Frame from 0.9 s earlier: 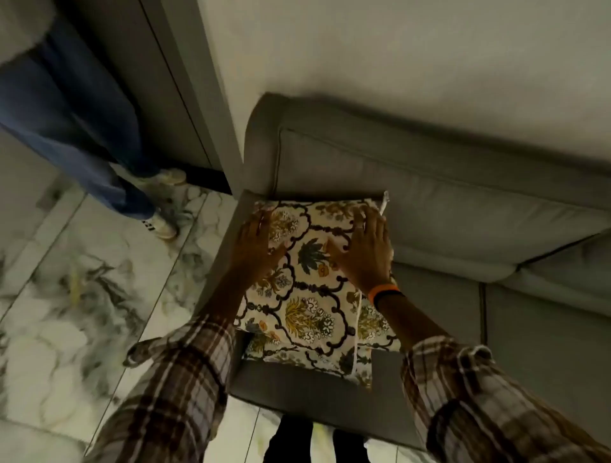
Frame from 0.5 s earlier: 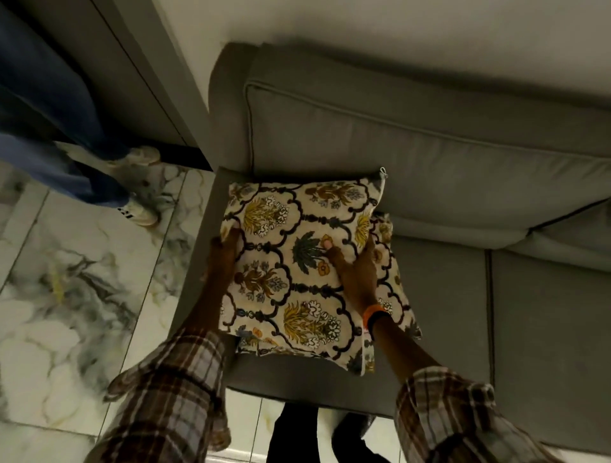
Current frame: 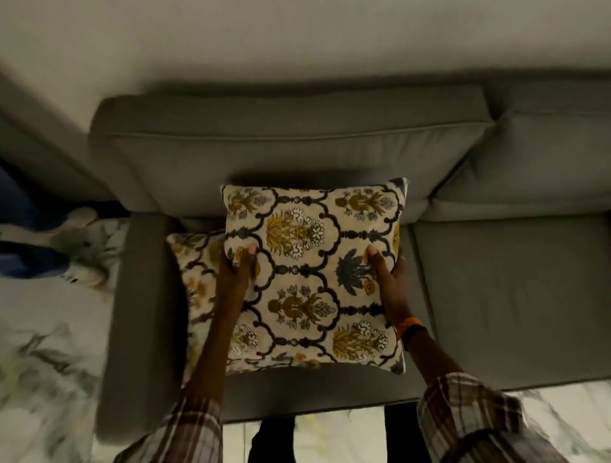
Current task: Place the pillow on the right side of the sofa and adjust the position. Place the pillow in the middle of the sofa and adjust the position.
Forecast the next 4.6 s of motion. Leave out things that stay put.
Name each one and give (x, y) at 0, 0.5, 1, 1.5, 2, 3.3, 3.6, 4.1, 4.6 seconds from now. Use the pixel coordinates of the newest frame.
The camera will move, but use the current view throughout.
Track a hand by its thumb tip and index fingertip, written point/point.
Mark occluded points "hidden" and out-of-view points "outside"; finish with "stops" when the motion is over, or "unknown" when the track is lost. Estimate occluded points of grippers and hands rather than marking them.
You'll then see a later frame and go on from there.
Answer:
floral patterned pillow: (315, 277) (452, 262) (552, 236) (568, 224) (583, 237) stops
floral patterned pillow: (202, 291) (202, 291) (202, 291) (202, 291) (202, 291) (359, 269) (482, 241) (495, 221) (475, 228)
left hand: (251, 247)/(246, 245) (529, 259)/(479, 247) outside/(581, 209) outside/(583, 204) (489, 268)/(478, 236) (315, 281)/(282, 265) (427, 260)/(390, 233) (435, 249)/(405, 232) (417, 259)/(381, 228)
right hand: (370, 248)/(376, 241) (593, 246)/(594, 239) outside outside (500, 261)/(513, 252) (378, 275)/(380, 266) (477, 262)/(481, 246) (485, 241)/(492, 225) (467, 257)/(489, 257)

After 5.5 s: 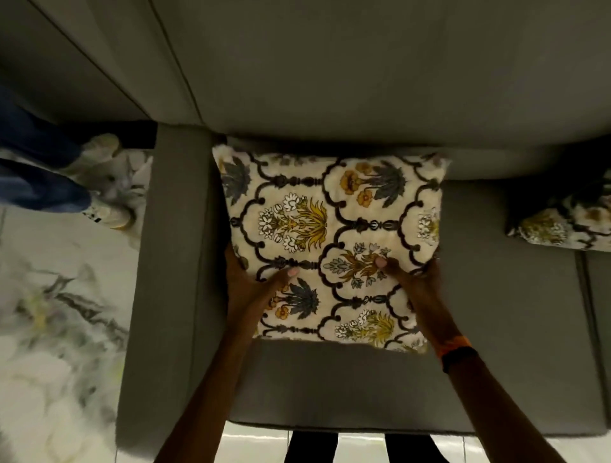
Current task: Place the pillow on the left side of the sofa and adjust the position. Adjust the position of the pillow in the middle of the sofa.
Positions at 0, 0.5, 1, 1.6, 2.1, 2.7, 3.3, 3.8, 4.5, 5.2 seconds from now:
floral patterned pillow: (571, 221) (571, 221) (571, 221) (571, 221) outside (576, 204) stops
floral patterned pillow: (334, 246) (328, 215) (322, 183) (273, 198) (273, 198) (273, 198) (325, 169) (322, 179) (471, 230) hidden

